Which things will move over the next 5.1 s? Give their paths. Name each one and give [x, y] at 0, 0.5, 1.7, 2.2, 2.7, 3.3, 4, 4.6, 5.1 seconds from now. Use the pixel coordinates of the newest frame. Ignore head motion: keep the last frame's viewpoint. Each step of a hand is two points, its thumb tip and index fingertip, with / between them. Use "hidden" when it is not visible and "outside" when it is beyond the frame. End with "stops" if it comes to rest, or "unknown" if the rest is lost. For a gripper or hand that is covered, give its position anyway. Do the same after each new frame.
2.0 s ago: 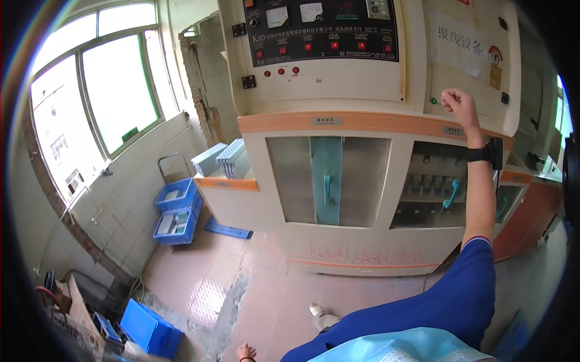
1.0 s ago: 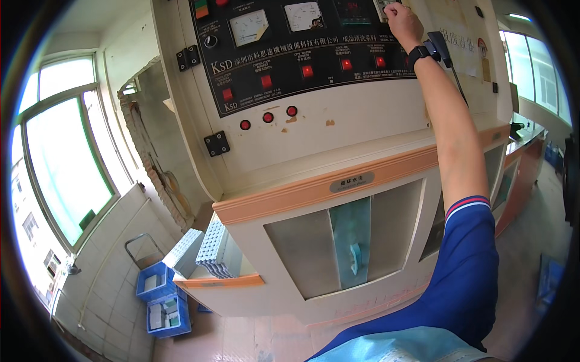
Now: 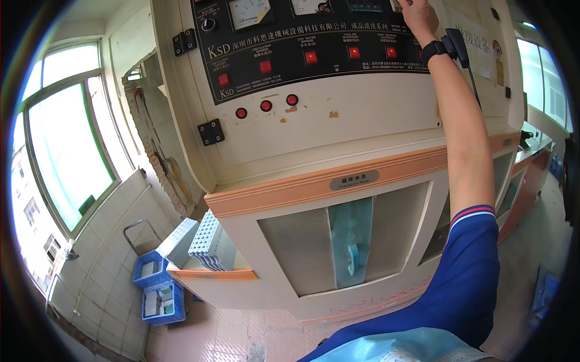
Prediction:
left hand: [270, 341]/[271, 342] [270, 341]/[271, 343] [268, 350]/[271, 351] outside outside outside outside [136, 306]/[138, 308] [139, 250]/[141, 251]

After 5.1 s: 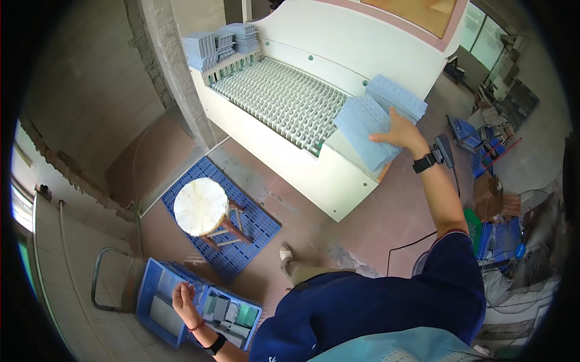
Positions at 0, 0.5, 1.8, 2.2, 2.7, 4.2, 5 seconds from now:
handful of pale blue perforated panels: hidden hidden [333, 106] [288, 116] [296, 126] [240, 91] [215, 91]
pale blue perforated panel: hidden hidden hidden hidden hidden [218, 38] [228, 46]
left hand: [182, 289]/[185, 286] [202, 180]/[205, 173] [250, 78]/[257, 84] [172, 80]/[174, 82] unknown
right hand: [374, 141]/[396, 110] [383, 148]/[399, 120] [312, 116]/[346, 116] [277, 130]/[300, 125] [285, 137]/[310, 136] [248, 93]/[250, 99] [261, 88]/[261, 92]

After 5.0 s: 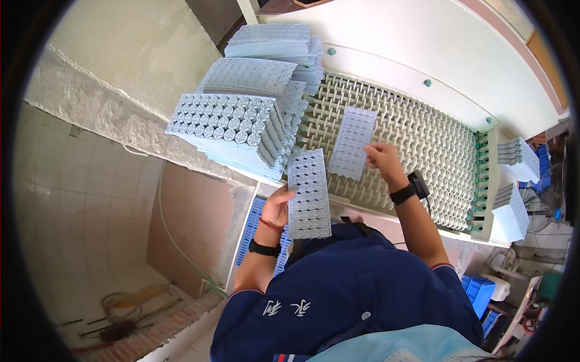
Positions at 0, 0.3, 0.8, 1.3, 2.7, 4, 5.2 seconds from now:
handful of pale blue perforated panels: [309, 194] [308, 193] [320, 184] [349, 177] [342, 182] [326, 183] [334, 174]
pale blue perforated panel: [353, 143] [327, 143] [358, 85] stops
pale blue perforated panel: hidden hidden [394, 153] [426, 124] stops
pale blue perforated panel: hidden hidden hidden [395, 159] [442, 113] stops
pale blue perforated panel: hidden hidden hidden hidden [358, 180] [357, 110] [357, 110]
pale blue perforated panel: hidden hidden hidden hidden hidden [394, 181] [414, 129]
left hand: [295, 193]/[309, 182] [292, 194]/[306, 181] [306, 182]/[314, 173] [344, 171]/[348, 162] [334, 179]/[336, 170] [315, 182]/[321, 171] [331, 171]/[331, 161]
right hand: [367, 149]/[365, 152] [341, 151]/[342, 154] [403, 160]/[404, 162] [401, 171]/[398, 174] [363, 188]/[365, 194] [404, 193]/[404, 195] [444, 165]/[450, 161]

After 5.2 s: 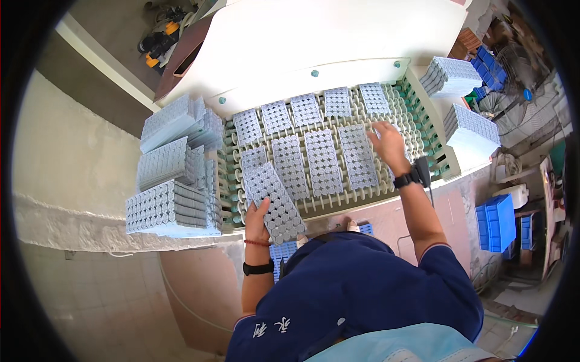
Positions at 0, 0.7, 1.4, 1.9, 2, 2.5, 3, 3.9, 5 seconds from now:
handful of pale blue perforated panels: [274, 203] [268, 214] [280, 198] [285, 198] [283, 201] [273, 210] [261, 223] [257, 219] [264, 219]
pale blue perforated panel: [358, 157] [358, 157] [349, 131] [335, 120] stops
pale blue perforated panel: [390, 150] [388, 136] [388, 136] [388, 120] [387, 119] [359, 111] stops
pale blue perforated panel: hidden hidden hidden hidden hidden [275, 195] [238, 202] [240, 186] [240, 186]
pale blue perforated panel: hidden hidden hidden hidden hidden hidden hidden [310, 181] [298, 162]
pale blue perforated panel: hidden hidden hidden hidden hidden hidden hidden [322, 177] [304, 127]
left hand: [268, 202]/[267, 193] [259, 215]/[258, 203] [269, 202]/[271, 190] [272, 201]/[275, 190] [270, 203]/[273, 192] [260, 209]/[266, 199] [246, 228]/[252, 215] [253, 217]/[250, 208] [258, 216]/[256, 208]
right hand: [371, 136]/[376, 128] [312, 122]/[314, 109] [338, 148]/[337, 137] [377, 128]/[378, 116] [368, 129]/[371, 117] [308, 189]/[312, 193] [278, 205]/[283, 211] [349, 172]/[353, 176] [291, 177]/[293, 157]

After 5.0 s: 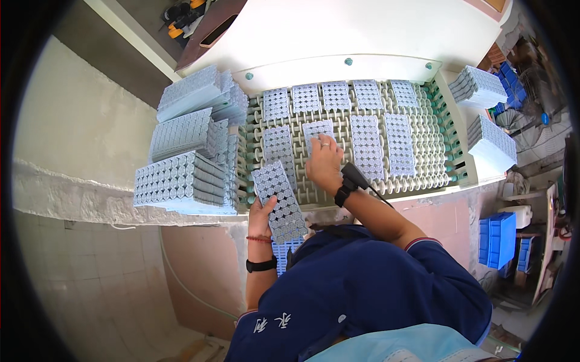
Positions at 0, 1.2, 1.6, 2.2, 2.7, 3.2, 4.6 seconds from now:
handful of pale blue perforated panels: [280, 202] [284, 195] [288, 196] [284, 197] [292, 189] [276, 204] [288, 191]
pale blue perforated panel: [278, 152] [278, 152] [278, 152] [269, 121] [271, 107] stops
pale blue perforated panel: [321, 148] [319, 137] [317, 125] [305, 105] stops
pale blue perforated panel: hidden [424, 125] [402, 106] stops
pale blue perforated panel: hidden hidden hidden hidden [290, 182] [277, 168] [273, 135]
left hand: [275, 199]/[273, 190] [273, 194]/[277, 184] [272, 199]/[278, 182] [270, 199]/[275, 187] [283, 185]/[286, 178] [258, 207]/[267, 197] [281, 189]/[283, 181]
right hand: [312, 162]/[317, 142] [396, 133]/[399, 127] [312, 162]/[313, 146] [285, 159]/[280, 147] [318, 180]/[322, 187] [297, 177]/[300, 183] [435, 155]/[439, 155]

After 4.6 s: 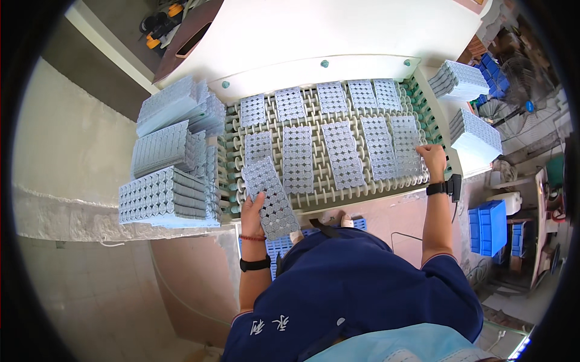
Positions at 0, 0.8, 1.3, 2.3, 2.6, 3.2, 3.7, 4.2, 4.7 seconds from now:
handful of pale blue perforated panels: [270, 198] [266, 202] [274, 200] [289, 195] [315, 185] hidden hidden hidden hidden
pale blue perforated panel: [297, 159] [295, 145] [289, 123] stops
pale blue perforated panel: [343, 155] [343, 155] [333, 132] [331, 106] stops
pale blue perforated panel: [407, 146] [387, 130] stops
pale blue perforated panel: hidden hidden hidden [258, 199] [258, 196] [260, 173] stops
pale blue perforated panel: hidden hidden hidden hidden hidden [296, 176] [300, 160] stops
pale blue perforated panel: hidden hidden hidden hidden hidden [346, 170] [342, 162] [343, 156] [342, 149]
pale blue perforated panel: hidden hidden hidden hidden hidden [378, 169] [381, 151] stops
pale blue perforated panel: hidden hidden hidden hidden hidden [387, 166] [414, 152] stops
left hand: [263, 196]/[265, 188] [246, 201]/[256, 191] [257, 204]/[266, 192] [262, 198]/[262, 193] [262, 199]/[243, 187] [310, 220]/[316, 198] [345, 218]/[352, 194] [339, 215]/[341, 188] [323, 210]/[313, 185]
right hand: [416, 150]/[421, 150] [311, 179]/[305, 164] [333, 165]/[334, 150] [307, 194]/[307, 197] [334, 186]/[336, 188] [403, 169]/[405, 169] [443, 163]/[452, 150] [485, 156]/[482, 116] [493, 152]/[493, 117]

